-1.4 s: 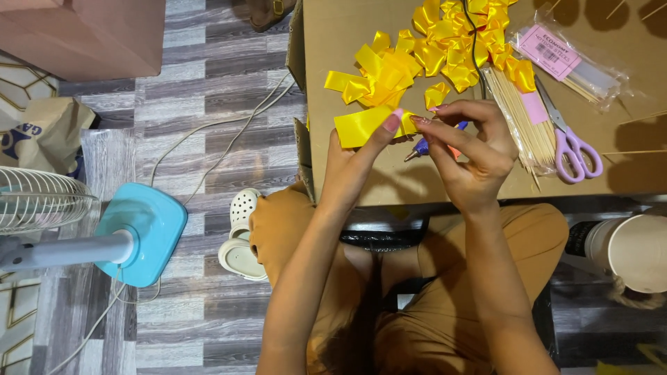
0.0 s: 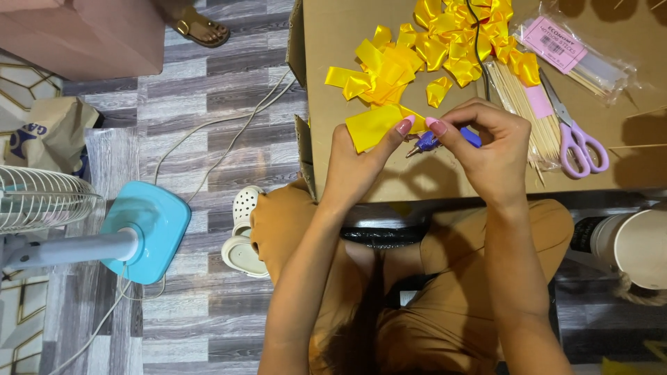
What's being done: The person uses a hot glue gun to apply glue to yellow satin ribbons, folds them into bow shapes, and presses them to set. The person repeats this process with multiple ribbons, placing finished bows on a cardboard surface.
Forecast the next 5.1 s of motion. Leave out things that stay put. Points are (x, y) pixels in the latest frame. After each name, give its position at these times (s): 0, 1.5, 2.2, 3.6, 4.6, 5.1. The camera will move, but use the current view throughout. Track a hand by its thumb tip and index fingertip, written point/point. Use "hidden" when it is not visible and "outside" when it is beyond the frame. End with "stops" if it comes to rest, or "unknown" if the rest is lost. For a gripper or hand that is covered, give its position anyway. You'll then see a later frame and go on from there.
yellow satin ribbon piece: (381, 125) (416, 113) (433, 100) (421, 149) (408, 160) (405, 162)
left hand: (426, 117)/(400, 118) (422, 147)/(421, 143) (413, 123)/(417, 109) (402, 126)/(414, 119) (399, 124)/(409, 124) (401, 128)/(411, 126)
right hand: (429, 121)/(436, 125) (465, 113)/(471, 115) (483, 128)/(479, 132) (428, 131)/(431, 120) (426, 141)/(408, 138) (409, 157)/(409, 153)

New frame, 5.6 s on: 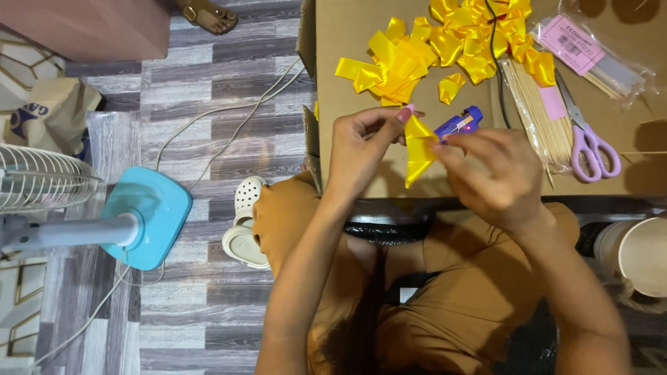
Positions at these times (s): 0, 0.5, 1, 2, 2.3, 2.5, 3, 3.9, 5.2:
yellow satin ribbon piece: (419, 149) (431, 137) (433, 131) (436, 123) (427, 113) (421, 104) (421, 106) (417, 107) (416, 108)
blue hot glue gun: (461, 124) (461, 124) (461, 124) (461, 124) (461, 124) (465, 128) (458, 126) (512, 95) (506, 102)
left hand: (408, 112)/(417, 117) (422, 116)/(427, 113) (428, 123)/(430, 120) (427, 131)/(429, 124) (413, 119)/(415, 117) (403, 111)/(406, 105) (409, 112)/(410, 107) (408, 115)/(409, 114) (408, 116)/(411, 115)
right hand: (447, 155)/(439, 147) (438, 139)/(450, 102) (447, 134)/(457, 103) (450, 135)/(463, 102) (474, 123)/(487, 104) (460, 146)/(493, 130) (452, 151)/(477, 128) (504, 115)/(544, 89) (497, 110)/(541, 104)

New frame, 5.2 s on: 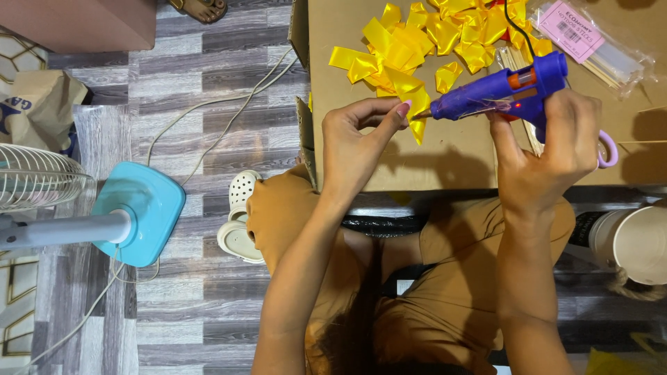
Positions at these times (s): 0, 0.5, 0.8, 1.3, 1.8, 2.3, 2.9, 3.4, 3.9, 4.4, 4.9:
yellow satin ribbon piece: (414, 99) (421, 105) (423, 110) (423, 111) (424, 110) (420, 105) (435, 114) (438, 126) (436, 138) (437, 141) (436, 154)
blue hot glue gun: (511, 92) (535, 80) (522, 74) (514, 74) (530, 76) (469, 110) (465, 126) stops
left hand: (406, 107)/(409, 106) (413, 110)/(416, 110) (413, 112)/(416, 111) (413, 112)/(416, 110) (414, 114)/(417, 110) (411, 113)/(415, 103) (423, 124)/(426, 112) (427, 130)/(433, 119) (426, 123)/(431, 117) (427, 127)/(433, 124) (425, 132)/(432, 128)
right hand: (497, 101)/(544, 94) (504, 86)/(566, 70) (502, 81)/(558, 64) (498, 84)/(552, 62) (502, 77)/(559, 78) (460, 129)/(494, 112) (479, 108)/(469, 81) (445, 111)/(448, 93) (444, 120)/(443, 103) (443, 127)/(443, 113) (447, 133)/(442, 124)

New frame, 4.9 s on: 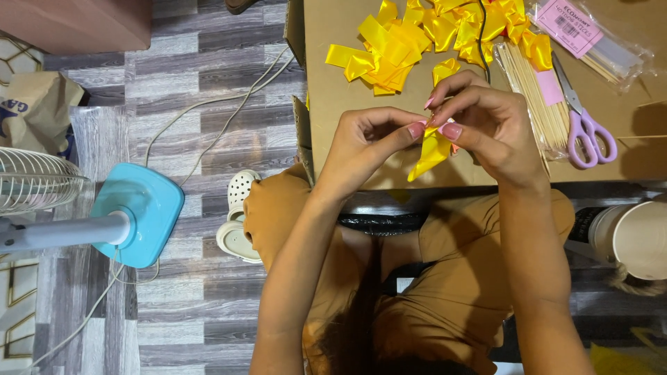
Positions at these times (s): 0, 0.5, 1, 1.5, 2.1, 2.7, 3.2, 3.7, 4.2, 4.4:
yellow satin ribbon piece: (431, 151) (433, 155) (432, 154) (431, 151) (424, 139) (419, 119) (424, 109) stops
left hand: (420, 130)/(427, 124) (418, 132)/(428, 127) (424, 138)/(428, 123) (420, 132)/(428, 121) (419, 127)/(418, 122) (405, 107)/(406, 97) (410, 120)/(414, 112) (407, 120)/(414, 113) (413, 128)/(414, 116) (417, 133)/(409, 108)
right hand: (442, 129)/(437, 121) (443, 129)/(437, 122) (441, 121)/(435, 119) (434, 114)/(439, 107) (444, 112)/(445, 100) (423, 146)/(425, 149) (427, 139)/(432, 138) (421, 128)/(436, 127) (421, 125)/(440, 121) (423, 126)/(443, 121)

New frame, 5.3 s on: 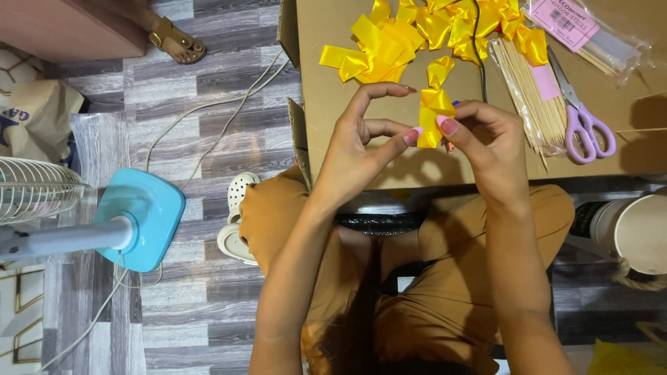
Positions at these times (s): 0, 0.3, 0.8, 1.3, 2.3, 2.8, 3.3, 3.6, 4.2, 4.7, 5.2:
yellow satin ribbon piece: (435, 117) (431, 121) (523, 26) hidden hidden hidden hidden hidden hidden hidden hidden
blue hot glue gun: (454, 108) (454, 108) (454, 108) (454, 108) (454, 108) (454, 108) (454, 108) (468, 134) (513, 98) (576, 62) (562, 55)
yellow satin ribbon piece: hidden hidden hidden (386, 46) (383, 42) (415, 85) (410, 102) (414, 110) (390, 97) stops
left hand: (419, 134)/(407, 97) (424, 143)/(410, 99) (277, 183)/(290, 181) (278, 299)/(273, 286) (414, 142)/(423, 147) (411, 90)/(426, 109) (425, 115)/(433, 120) (425, 123)/(428, 127) (394, 107)/(406, 128) (389, 110)/(396, 133) (390, 106)/(393, 127)
right hand: (439, 122)/(442, 122) (438, 129)/(440, 124) (514, 26)/(531, 20) (525, 78)/(524, 69) (402, 40)/(406, 37) (434, 103)/(439, 72) (466, 94)/(470, 69) (445, 144)/(483, 122) (499, 120)/(530, 100) (557, 84)/(592, 69) (550, 80)/(581, 75)

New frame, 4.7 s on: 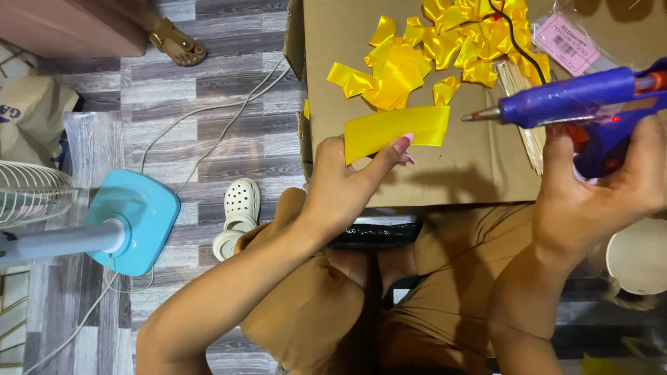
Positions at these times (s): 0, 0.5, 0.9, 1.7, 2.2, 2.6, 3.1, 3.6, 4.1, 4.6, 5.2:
blue hot glue gun: (589, 107) (575, 101) (569, 98) (562, 98) (557, 99) (551, 101) (537, 103) (517, 108) (516, 108) (514, 108) (516, 99)
yellow satin ribbon piece: (397, 130) (399, 127) (402, 129) (393, 131) (395, 132) (397, 135) (411, 147) (419, 151) stops
left hand: (403, 142)/(407, 162) (403, 137)/(404, 156) (408, 139)/(411, 161) (410, 142)/(414, 159) (411, 144)/(415, 155) (414, 147)/(416, 160) (427, 162)/(426, 171) (429, 166)/(429, 175) stops
right hand: (566, 123)/(601, 111) (559, 118)/(591, 117) (559, 119)/(596, 118) (541, 108)/(589, 111) (530, 111)/(595, 108) (525, 108)/(587, 101) (509, 107)/(567, 104) (490, 110)/(538, 110) (493, 110)/(542, 106) (492, 112)/(538, 108) (496, 102)/(551, 89)

